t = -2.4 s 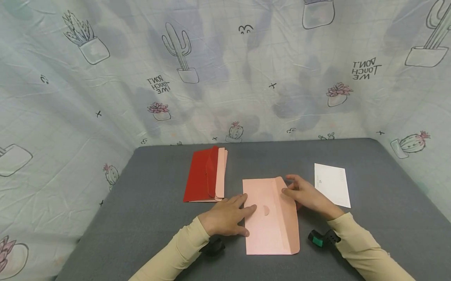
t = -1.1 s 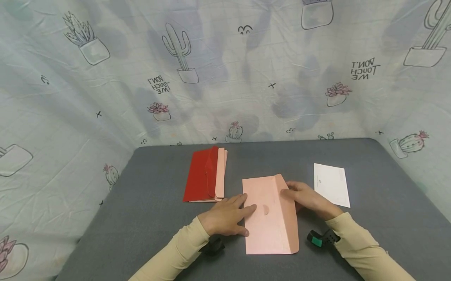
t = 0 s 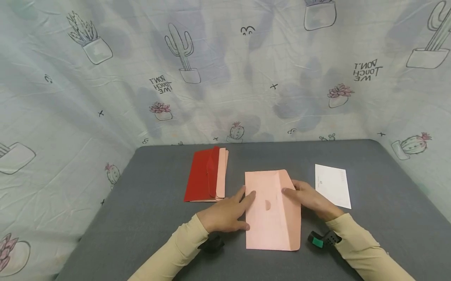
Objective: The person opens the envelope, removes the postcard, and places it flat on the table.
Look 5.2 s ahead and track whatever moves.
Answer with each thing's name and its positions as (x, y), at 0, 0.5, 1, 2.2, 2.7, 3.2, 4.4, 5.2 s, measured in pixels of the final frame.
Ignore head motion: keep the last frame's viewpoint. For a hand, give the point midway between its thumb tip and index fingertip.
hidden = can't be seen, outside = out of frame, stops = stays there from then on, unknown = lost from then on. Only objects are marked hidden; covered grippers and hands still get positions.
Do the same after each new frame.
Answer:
pink envelope: (271, 210) (272, 204) (273, 198) (260, 189) (242, 171) (208, 151) (175, 161) (169, 168)
left hand: (251, 210) (244, 192) (246, 198) (233, 187) (214, 170) (182, 156) (155, 165) (148, 173)
right hand: (281, 187) (283, 182) (285, 177) (284, 181) (283, 189) stops

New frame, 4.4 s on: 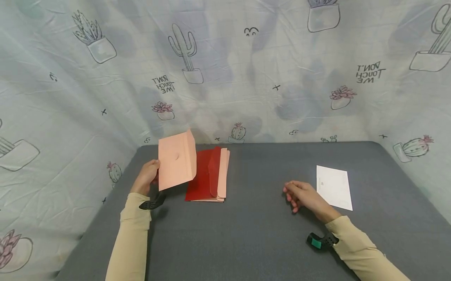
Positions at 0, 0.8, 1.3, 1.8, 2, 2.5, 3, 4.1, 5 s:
pink envelope: (177, 160) (170, 167) (166, 172) (163, 172) (163, 172) (163, 174) (165, 174) (161, 172) (161, 172)
left hand: (157, 164) (150, 172) (143, 177) (140, 176) (143, 177) (143, 181) (148, 160) (201, 180) (201, 178)

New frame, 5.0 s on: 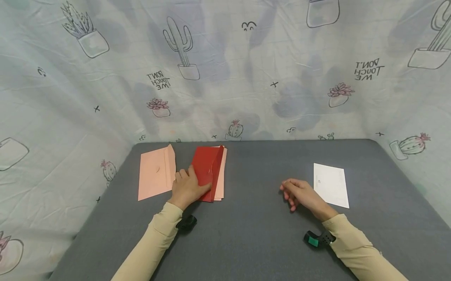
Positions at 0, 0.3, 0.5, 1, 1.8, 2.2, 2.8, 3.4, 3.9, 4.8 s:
red envelope: (206, 173) (206, 172) (205, 172) (204, 173) (206, 174) (205, 172) (218, 171) (253, 199) (255, 222) (256, 222)
left hand: (198, 176) (196, 174) (194, 171) (188, 168) (191, 169) (190, 172) (200, 173) (234, 198) (235, 217) (244, 228)

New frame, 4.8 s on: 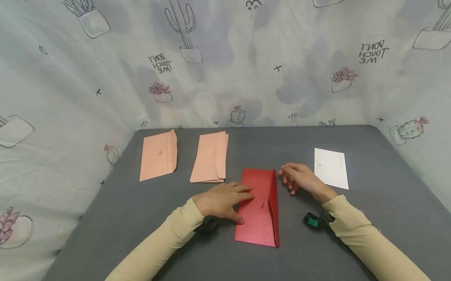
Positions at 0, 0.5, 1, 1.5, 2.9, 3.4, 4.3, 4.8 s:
white postcard: hidden hidden (278, 215) (278, 215) (276, 214) (275, 210) (280, 197) (282, 195)
right hand: (279, 173) (259, 185) (257, 199) (271, 192) (272, 199) (268, 197) (274, 178) (276, 175)

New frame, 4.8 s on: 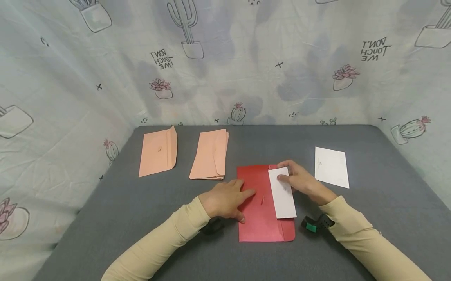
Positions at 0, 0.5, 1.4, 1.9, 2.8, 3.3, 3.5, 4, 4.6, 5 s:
white postcard: (282, 193) (283, 191) (283, 190) (284, 190) (291, 185) (291, 181) (285, 181) (274, 180) (270, 179) (273, 176)
right hand: (276, 173) (279, 170) (277, 172) (280, 170) (285, 163) (288, 161) (286, 161) (282, 162) stops

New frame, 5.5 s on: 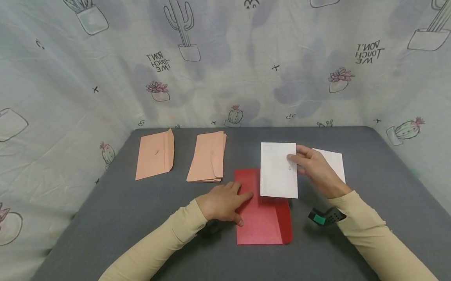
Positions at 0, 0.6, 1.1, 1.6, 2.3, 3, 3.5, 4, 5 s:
white postcard: (279, 169) (295, 160) (308, 158) (320, 157) (326, 162) (326, 162) (326, 165) stops
right hand: (285, 153) (304, 142) (316, 141) (331, 140) (340, 146) (339, 150) (339, 153) (342, 155) unknown

